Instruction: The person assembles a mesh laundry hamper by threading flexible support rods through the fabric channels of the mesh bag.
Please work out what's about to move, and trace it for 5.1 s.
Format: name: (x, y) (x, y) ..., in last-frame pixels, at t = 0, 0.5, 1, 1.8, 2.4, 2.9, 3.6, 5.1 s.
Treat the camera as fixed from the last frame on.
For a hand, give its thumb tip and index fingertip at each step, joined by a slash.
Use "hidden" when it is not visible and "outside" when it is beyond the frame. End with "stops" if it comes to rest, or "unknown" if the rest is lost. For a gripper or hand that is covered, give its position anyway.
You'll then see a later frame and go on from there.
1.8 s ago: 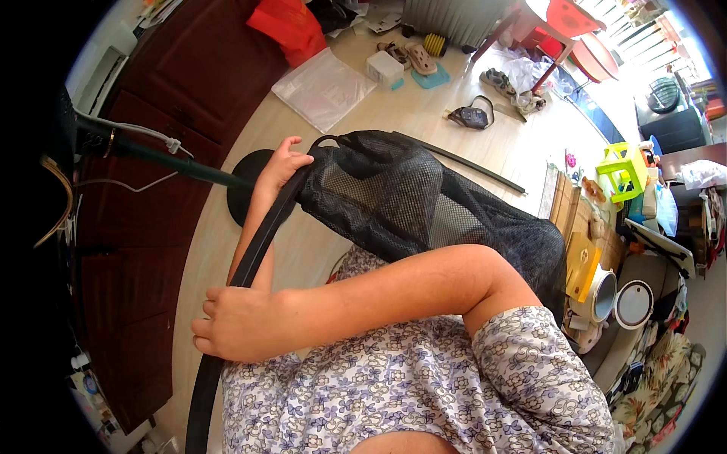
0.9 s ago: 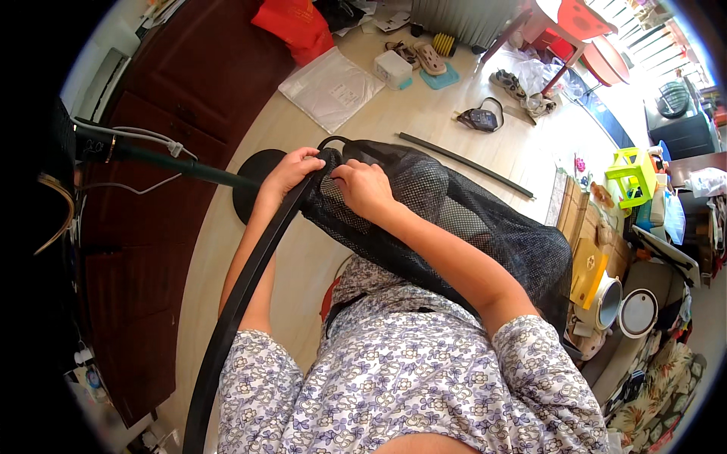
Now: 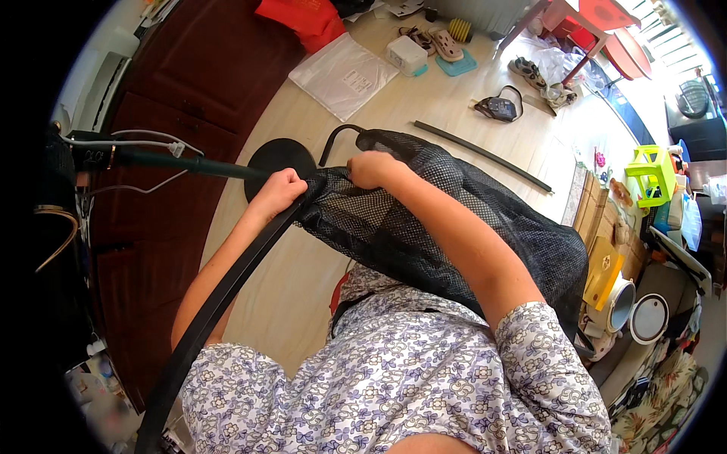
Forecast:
black metal support bar: (219, 297) (221, 294) (216, 293) (223, 271) (216, 277) (226, 269) (236, 260) (231, 282)
black mesh fabric with curved frame tubes: (449, 221) (447, 217) (441, 227) (436, 229) (428, 229) (425, 226) (426, 227) (421, 217)
left hand: (304, 185)/(297, 190) (321, 186)/(316, 166) (311, 197)/(314, 175) (296, 185)/(304, 166) (296, 202)/(305, 184) (284, 215)/(293, 192) (281, 218)/(292, 195) (279, 227)/(289, 202)
right hand: (356, 177)/(357, 174) (355, 184)/(350, 170) (335, 191)/(328, 175) (329, 188)/(326, 169) (326, 194)/(322, 173) (346, 196)/(346, 169) (345, 181)/(334, 162) (351, 173)/(342, 160)

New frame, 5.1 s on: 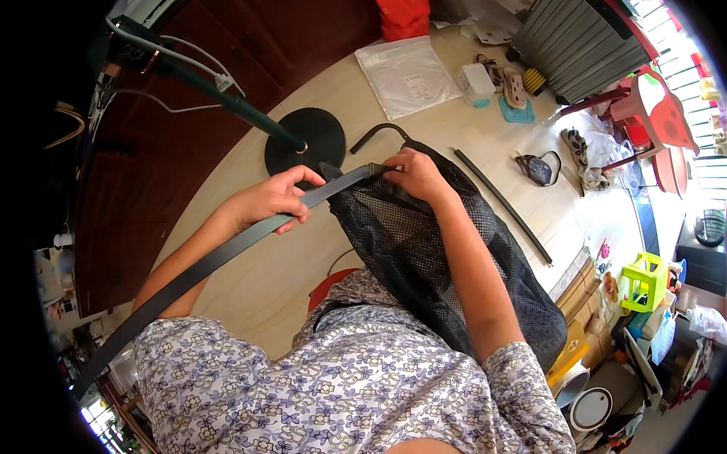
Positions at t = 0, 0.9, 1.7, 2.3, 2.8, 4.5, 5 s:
black metal support bar: (233, 247) (228, 240) (209, 262) (428, 170) (540, 228) (602, 147) (558, 35)
black mesh fabric with curved frame tubes: (437, 250) (440, 257) (456, 247) (448, 265) (454, 263) (442, 249) (439, 252)
left hand: (305, 212)/(322, 188) (302, 210)/(319, 183) (304, 188)/(321, 173) (303, 160)/(307, 155) (344, 169)/(360, 163) (362, 173)/(376, 168) (362, 179)/(370, 172)
right hand: (388, 180)/(385, 163) (371, 175)/(381, 162) (314, 219)/(322, 164) (589, 283)/(599, 283) (672, 333)/(677, 351) unknown

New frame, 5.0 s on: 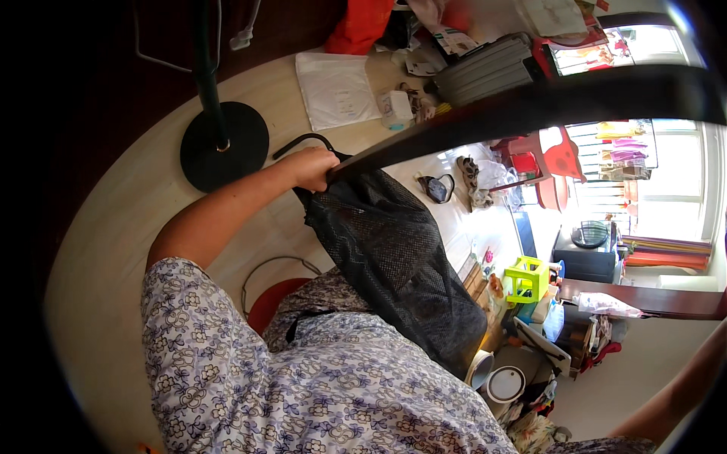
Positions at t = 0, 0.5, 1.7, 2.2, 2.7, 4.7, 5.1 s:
black metal support bar: (523, 108) (464, 50) (421, 48) (415, 47) (404, 31) (313, 27) (362, 30)
black mesh fabric with curved frame tubes: (394, 255) (397, 258) (405, 271) (402, 271) (405, 272) (399, 268) (407, 272)
left hand: (321, 185)/(328, 179) (318, 181)/(326, 177) (323, 194)/(338, 184) (319, 187)/(331, 178) (322, 188)/(331, 180) (334, 166)/(337, 165) (341, 175)/(343, 173)

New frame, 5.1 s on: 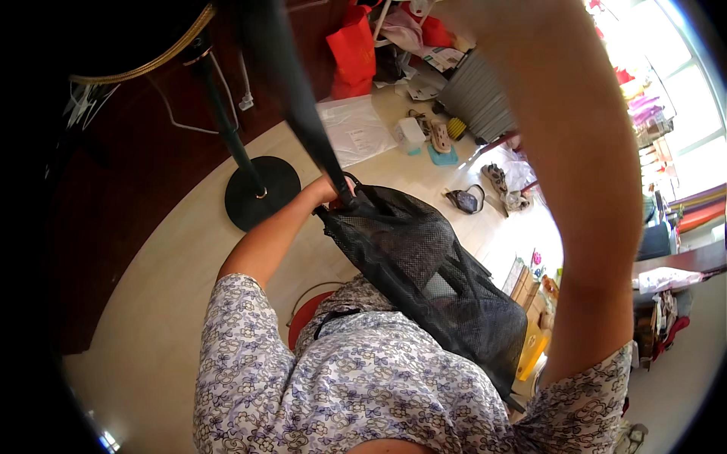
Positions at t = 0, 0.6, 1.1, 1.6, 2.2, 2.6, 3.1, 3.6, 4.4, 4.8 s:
black metal support bar: (290, 85) (250, 257) (259, 254) (269, 259) (297, 260) (277, 243) (284, 240) (286, 237) (291, 233) (282, 229)
black mesh fabric with curved frame tubes: (426, 272) (413, 254) (414, 256) (413, 264) (431, 268) (420, 257) (419, 261) (421, 260) (423, 260) (417, 263)
left hand: (347, 198)/(350, 196) (329, 192)/(337, 187) (311, 203)/(318, 197) (302, 330)/(309, 318) (359, 226)/(367, 197) (337, 207)/(345, 206) (351, 207)/(345, 202) (346, 207)/(330, 204) (353, 196)/(344, 203) (337, 193)/(321, 205)

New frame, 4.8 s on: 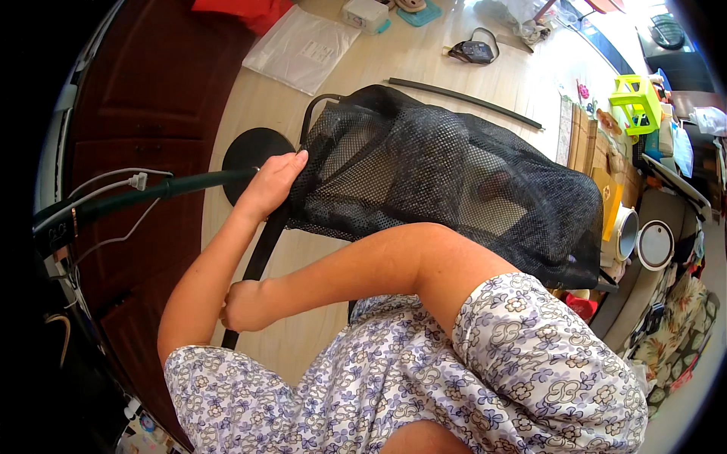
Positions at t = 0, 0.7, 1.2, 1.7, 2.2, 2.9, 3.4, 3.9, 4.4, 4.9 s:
black metal support bar: (273, 230) (270, 225) (279, 213) (295, 200) (291, 208) (291, 192) (288, 189) (285, 195) (281, 197) (283, 205)
black mesh fabric with curved frame tubes: (449, 182) (450, 176) (451, 170) (463, 178) (460, 182) (450, 176) (450, 176) (450, 177) (451, 176) (446, 177)
left hand: (303, 153)/(298, 173) (302, 154)/(294, 177) (291, 147)/(294, 159) (328, 137)/(332, 149) (305, 156)/(316, 164) (297, 149)/(306, 158) (298, 155)/(303, 165) (295, 159)/(305, 159) (306, 139)/(314, 155) (312, 138)/(317, 147)
right hand: (243, 324)/(239, 317) (236, 299)/(232, 291) (270, 314)/(263, 303) (265, 310)/(258, 291) (263, 336)/(251, 314) (277, 255)/(269, 244) (270, 255)/(262, 245) (264, 273)/(255, 266) (260, 261)/(252, 248) (277, 279)/(266, 269)

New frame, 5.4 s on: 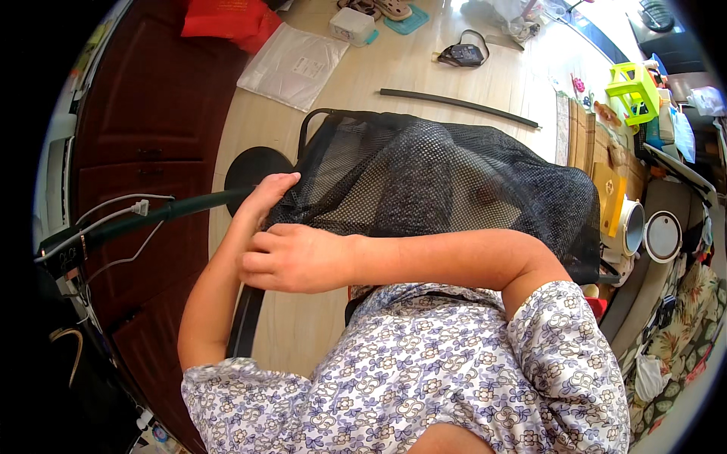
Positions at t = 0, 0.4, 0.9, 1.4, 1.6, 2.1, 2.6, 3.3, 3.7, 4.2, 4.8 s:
black metal support bar: (276, 219) (287, 201) (288, 215) (285, 224) (287, 220) (285, 222) (284, 217) (289, 213) (313, 182) (310, 181) (314, 174)
black mesh fabric with curved frame tubes: (437, 191) (438, 191) (438, 194) (440, 193) (439, 190) (441, 194) (438, 197) (433, 196) (434, 198) (426, 179) (417, 182)
left hand: (299, 175)/(305, 186) (302, 177)/(304, 183) (303, 174)/(309, 185) (309, 181)/(303, 174) (304, 176)/(294, 184) (294, 176)/(286, 190) (286, 187)/(276, 196) (306, 147)/(293, 159) (327, 131)/(333, 142) (328, 148)/(327, 148) (329, 150)/(325, 139)
right hand: (273, 277)/(255, 272) (281, 260)/(260, 254) (278, 293)/(260, 293) (272, 312)/(253, 308) (275, 300)/(255, 293) (274, 303)/(256, 298) (268, 299)/(247, 301) (276, 320)/(259, 313) (290, 336)/(267, 328) (317, 222)/(303, 212) (341, 140)/(347, 127)

